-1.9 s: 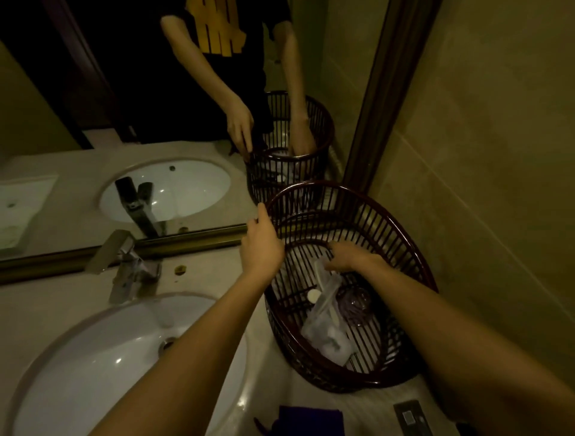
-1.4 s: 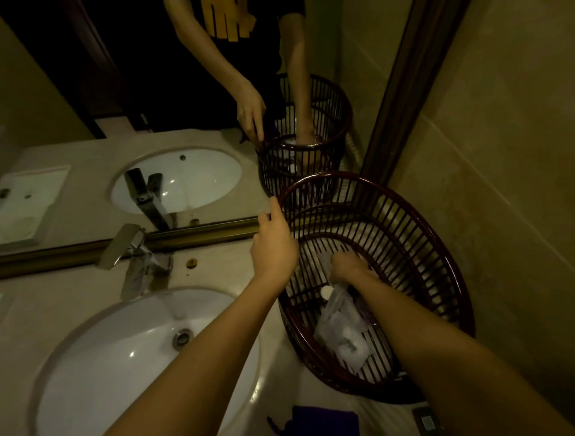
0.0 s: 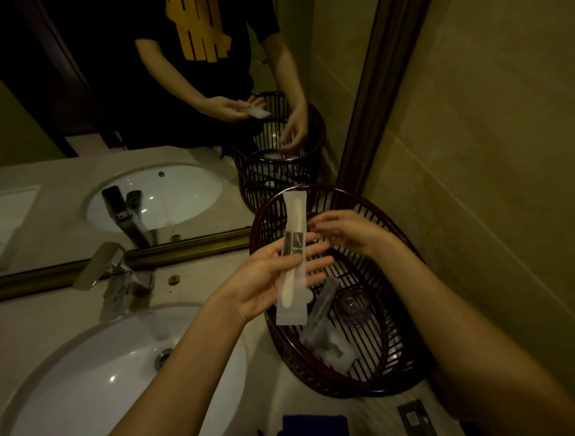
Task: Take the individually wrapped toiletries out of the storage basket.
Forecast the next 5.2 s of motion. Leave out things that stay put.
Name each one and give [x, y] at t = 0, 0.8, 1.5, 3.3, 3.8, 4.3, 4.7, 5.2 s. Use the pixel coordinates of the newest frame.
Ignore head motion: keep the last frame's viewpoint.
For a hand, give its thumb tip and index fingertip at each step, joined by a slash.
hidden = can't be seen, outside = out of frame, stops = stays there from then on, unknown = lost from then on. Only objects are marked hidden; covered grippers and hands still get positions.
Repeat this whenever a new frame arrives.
wrapped cream-colored comb: [294, 258] [288, 257] [289, 258] hidden hidden [278, 255] [281, 255] [261, 229]
wrapped toothbrush: [320, 310] [315, 294] [324, 254] hidden hidden [254, 258] [261, 259] [242, 257]
small white toiletry sachet: [337, 352] [337, 352] [337, 352] [337, 352] [328, 332] [322, 317] [307, 191] [264, 250]
left hand: [306, 258]/[318, 236] [289, 238]/[305, 232] [269, 224]/[304, 233] unknown
right hand: [315, 227]/[308, 226] [326, 253]/[323, 247] [316, 180]/[304, 167] unknown

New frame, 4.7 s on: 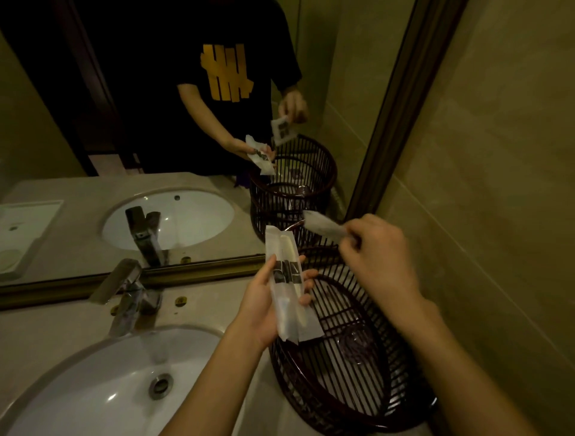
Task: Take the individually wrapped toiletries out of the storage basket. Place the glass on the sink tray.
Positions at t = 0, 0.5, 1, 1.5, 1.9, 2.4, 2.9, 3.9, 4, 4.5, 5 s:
wrapped cream-colored comb: [296, 283] [282, 257] [275, 255] [289, 289] [295, 295] [292, 293] [294, 296] outside outside outside outside
wrapped toothbrush: [281, 285] [268, 280] [265, 266] [272, 289] [275, 290] [274, 291] [275, 294] outside outside outside outside
small white toiletry sachet: [324, 227] [280, 278] [284, 285] [281, 280] [284, 278] [281, 274] [283, 276] outside outside outside outside
small round white soap: hidden hidden hidden hidden [292, 263] [281, 284] [284, 288] outside outside outside outside
purple glass: [358, 344] [358, 344] [358, 344] [358, 344] [358, 344] [358, 344] [353, 343] outside outside outside outside
left hand: [282, 255]/[309, 261] [257, 249]/[301, 256] [294, 275]/[296, 253] [289, 266]/[296, 262] [269, 254]/[297, 254] [289, 278]/[300, 261] [293, 284]/[302, 265] outside outside outside outside
right hand: [346, 238]/[338, 239] [274, 299]/[279, 290] [306, 298]/[308, 293] [300, 311]/[306, 312] [290, 275]/[292, 255] [346, 281]/[350, 272] [346, 335]/[342, 311] outside outside outside outside

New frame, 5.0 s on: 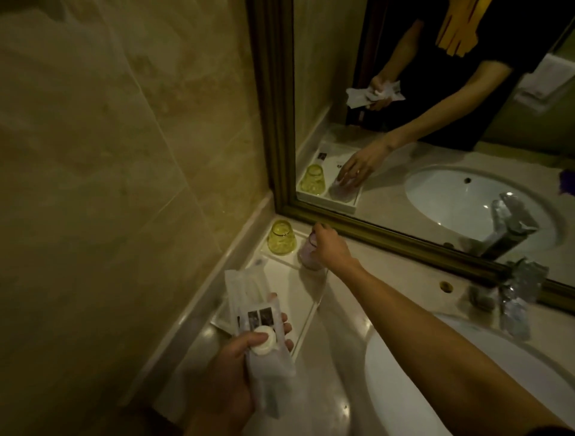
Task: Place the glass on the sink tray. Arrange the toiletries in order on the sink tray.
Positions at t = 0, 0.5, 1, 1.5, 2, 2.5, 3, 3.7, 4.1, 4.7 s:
wrapped cream-colored comb: [266, 324] [271, 312] [283, 290] [262, 265] [271, 279] [273, 286] [265, 300] [256, 301] [260, 301] [288, 273]
wrapped toothbrush: [252, 340] [254, 307] [266, 298] [250, 265] [256, 275] [259, 284] [248, 296] [240, 298] [243, 298] [244, 312]
small white toiletry sachet: [261, 322] [268, 292] [279, 285] [259, 260] [268, 271] [275, 283] [304, 277] [300, 285] [300, 285] [292, 287]
small round white soap: [263, 340] [268, 308] [276, 300] [294, 303] hidden hidden hidden [281, 343] stops
left hand: [267, 340]/[278, 318] [271, 307]/[284, 290] [280, 284]/[299, 284] [260, 254]/[275, 254] [268, 264]/[282, 264] [276, 278]/[290, 277] [268, 297]/[279, 290] [259, 296]/[269, 282] [261, 296]/[272, 284] [262, 311]/[274, 305]
right hand: [310, 251]/[315, 234] [310, 250]/[314, 233] [274, 315]/[283, 306] [290, 311]/[300, 307] [274, 344]/[279, 335] [291, 277]/[293, 283] [318, 275]/[318, 282] [312, 286]/[310, 277] [303, 293]/[300, 286] [307, 256]/[305, 262]

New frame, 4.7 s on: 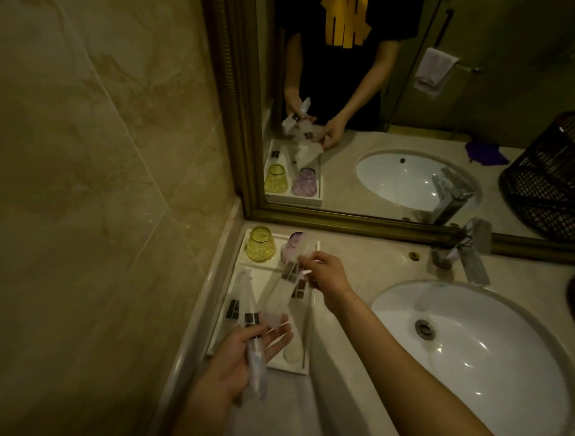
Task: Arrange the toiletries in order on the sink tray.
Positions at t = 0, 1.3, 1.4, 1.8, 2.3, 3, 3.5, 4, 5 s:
wrapped cream-colored comb: [287, 281] [254, 311] stops
wrapped toothbrush: [253, 334] [287, 307] [284, 301] [272, 312] [274, 311] [274, 311] [274, 311] [274, 311] [270, 318]
left hand: [272, 328]/[280, 318] [290, 347]/[298, 346] [284, 363]/[289, 364] [261, 359]/[268, 339] [282, 361]/[278, 332] [274, 348]/[276, 322] [265, 356]/[264, 325] [268, 354]/[265, 324] [262, 351]/[256, 335]
right hand: [301, 259]/[300, 266] [286, 269]/[293, 272] [288, 265]/[294, 267] [288, 283]/[287, 277] [304, 318]/[303, 312] [309, 282]/[313, 282] [301, 279]/[295, 272] [297, 303]/[296, 298] [276, 318]/[274, 306]

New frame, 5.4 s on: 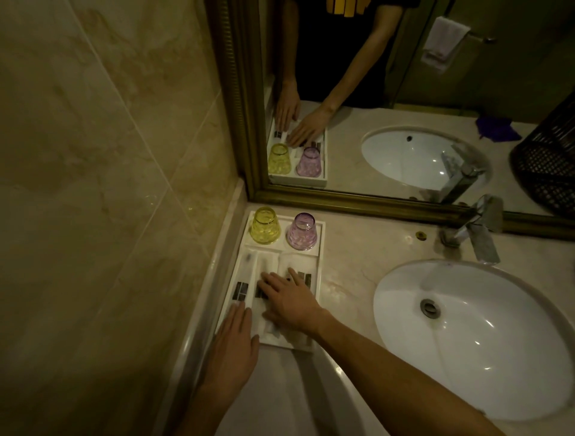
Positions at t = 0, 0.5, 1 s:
left hand: [259, 336]/[248, 309] [262, 331]/[256, 307] [277, 340]/[275, 310]
right hand: [265, 311]/[259, 277] [269, 300]/[273, 267] [283, 298]/[289, 269]

